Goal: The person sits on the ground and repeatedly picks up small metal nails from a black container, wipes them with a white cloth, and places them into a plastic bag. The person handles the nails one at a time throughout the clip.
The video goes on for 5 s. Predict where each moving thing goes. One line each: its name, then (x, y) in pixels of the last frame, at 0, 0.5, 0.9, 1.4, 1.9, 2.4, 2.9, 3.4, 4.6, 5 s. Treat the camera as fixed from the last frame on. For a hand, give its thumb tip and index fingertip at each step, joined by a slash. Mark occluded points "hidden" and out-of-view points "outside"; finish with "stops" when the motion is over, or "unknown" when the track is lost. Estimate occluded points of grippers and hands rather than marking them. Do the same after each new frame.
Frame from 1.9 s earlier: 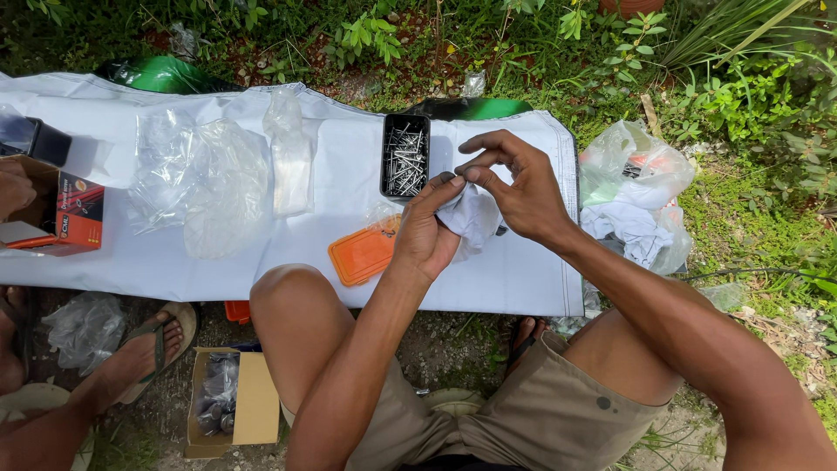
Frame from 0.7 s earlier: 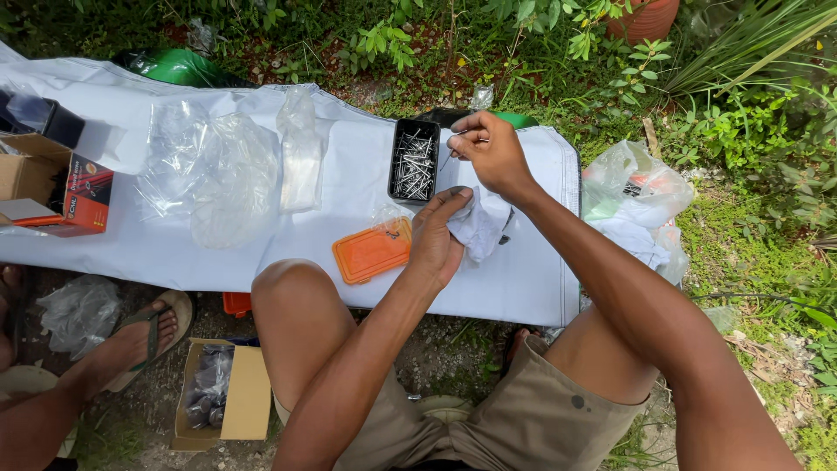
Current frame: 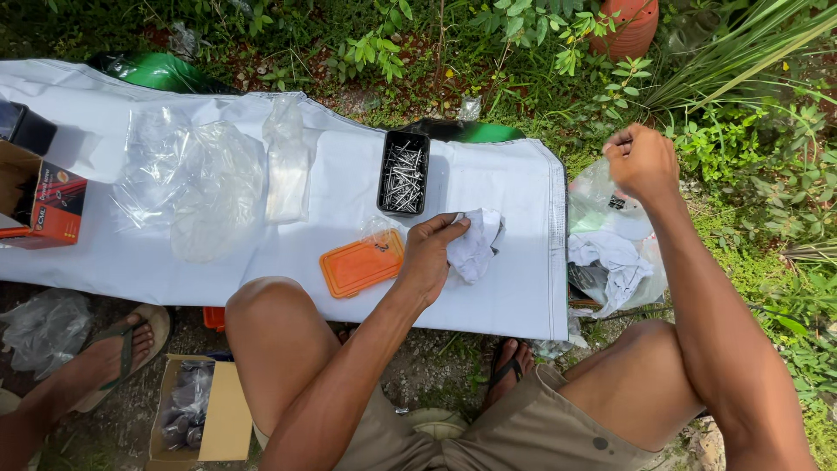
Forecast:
white cloth: (472, 243) (469, 237) (459, 232) (463, 232) (461, 231) (468, 226) (455, 223) (456, 232) (470, 240) (470, 242)
metal nail: (605, 152) hidden hidden hidden (646, 149) (495, 175) (467, 203) (459, 208) (472, 204) (468, 207)
left hand: (472, 222)/(471, 218) (446, 210)/(451, 209) (428, 203)/(433, 201) (436, 201)/(440, 201) (436, 198)/(438, 198) (451, 198)/(455, 195) (434, 193)/(440, 191) (448, 200)/(453, 195) (473, 213)/(463, 204) (473, 213)/(461, 204)
right hand: (611, 150)/(609, 148) (616, 188)/(605, 187) (603, 199)/(595, 197) (595, 192)/(593, 188) (640, 157)/(636, 150) (512, 169)/(516, 157) (473, 219)/(476, 193) (470, 231)/(477, 187) (484, 206)/(481, 182) (481, 208)/(479, 182)

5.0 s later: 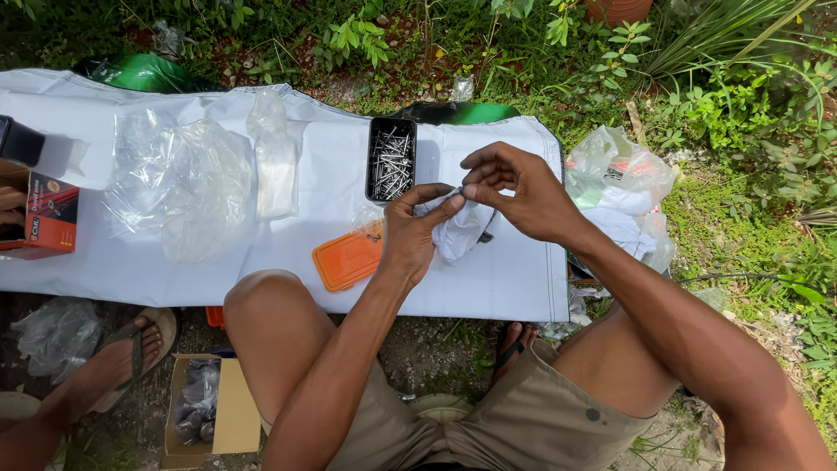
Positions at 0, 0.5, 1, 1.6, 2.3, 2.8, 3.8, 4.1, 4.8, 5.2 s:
right hand: (468, 192)/(465, 165) (471, 186)/(469, 162) (470, 188)/(471, 167) (472, 183)/(476, 164) (471, 183)/(473, 165) (474, 178)/(475, 159) (469, 181)/(473, 161) (466, 185)/(469, 170) (476, 173)/(480, 152) (474, 176)/(478, 156)

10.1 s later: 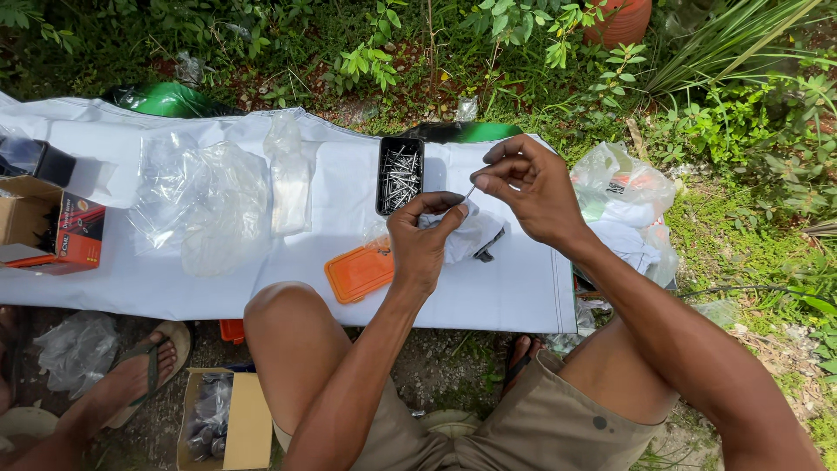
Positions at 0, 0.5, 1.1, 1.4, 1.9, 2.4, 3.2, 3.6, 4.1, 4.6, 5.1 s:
right hand: (480, 181)/(489, 159) (480, 179)/(490, 155) (485, 175)/(494, 152) (472, 188)/(481, 165) (463, 201)/(469, 180) (480, 183)/(482, 153) stops

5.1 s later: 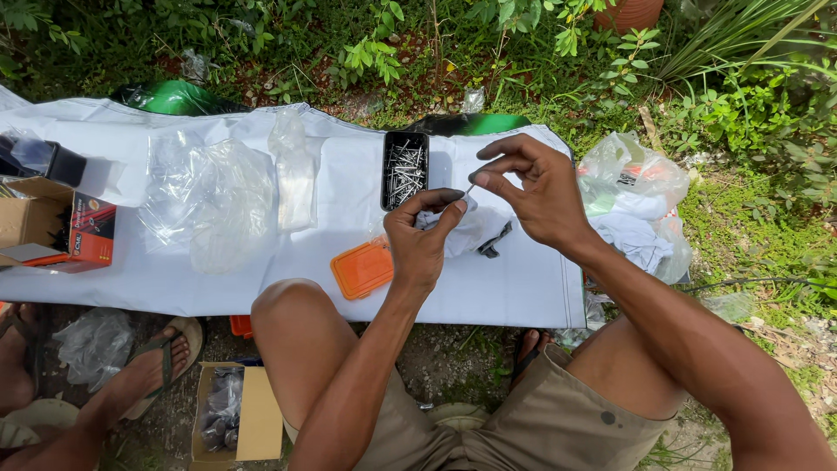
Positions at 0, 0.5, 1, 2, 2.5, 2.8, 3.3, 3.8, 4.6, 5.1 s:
metal nail: (468, 190) (469, 186) (465, 187) (457, 190) (474, 188) (454, 208) (469, 195) (460, 196) (460, 199) (474, 195)
left hand: (467, 201)/(456, 191) (465, 199)/(453, 188) (463, 196)/(452, 188) (458, 197)/(449, 188) (444, 192)/(440, 185) (452, 197)/(450, 190) (466, 205)/(461, 197) (459, 203)/(451, 195) (461, 205)/(451, 197) (471, 208)/(457, 196)
right hand: (479, 178)/(482, 154) (477, 177)/(481, 155) (474, 177)/(484, 151) (467, 190)/(471, 164) (484, 170)/(493, 142) (464, 190)/(469, 162) (479, 179)/(485, 156) (468, 190)/(473, 166) (466, 192)/(471, 167) (480, 178)/(489, 155)

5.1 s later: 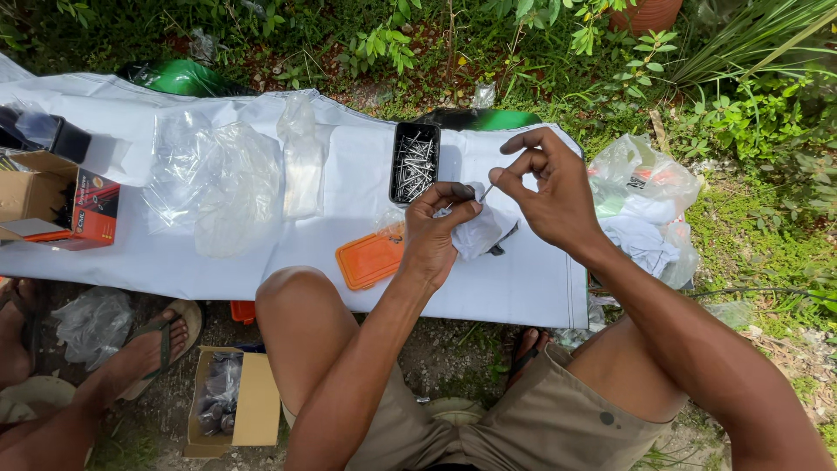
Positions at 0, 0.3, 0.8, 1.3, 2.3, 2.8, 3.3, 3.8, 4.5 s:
metal nail: (487, 191) (489, 188) (479, 197) (477, 196) (481, 189) (480, 190) (459, 162) hidden hidden
left hand: (482, 204)/(468, 191) (482, 201)/(469, 190) (477, 198)/(463, 187) (475, 197)/(463, 189) (482, 197)/(471, 191) (479, 201)/(468, 195) (477, 208)/(471, 209) (522, 270)/(499, 235) (532, 275)/(503, 240)
right hand: (494, 174)/(504, 151) (500, 167)/(510, 145) (483, 185)/(490, 164) (484, 182)/(489, 168) (486, 171)/(494, 150) (487, 173)/(493, 152) (471, 151)/(475, 141) (511, 105)/(512, 101) (624, 179)/(619, 179)

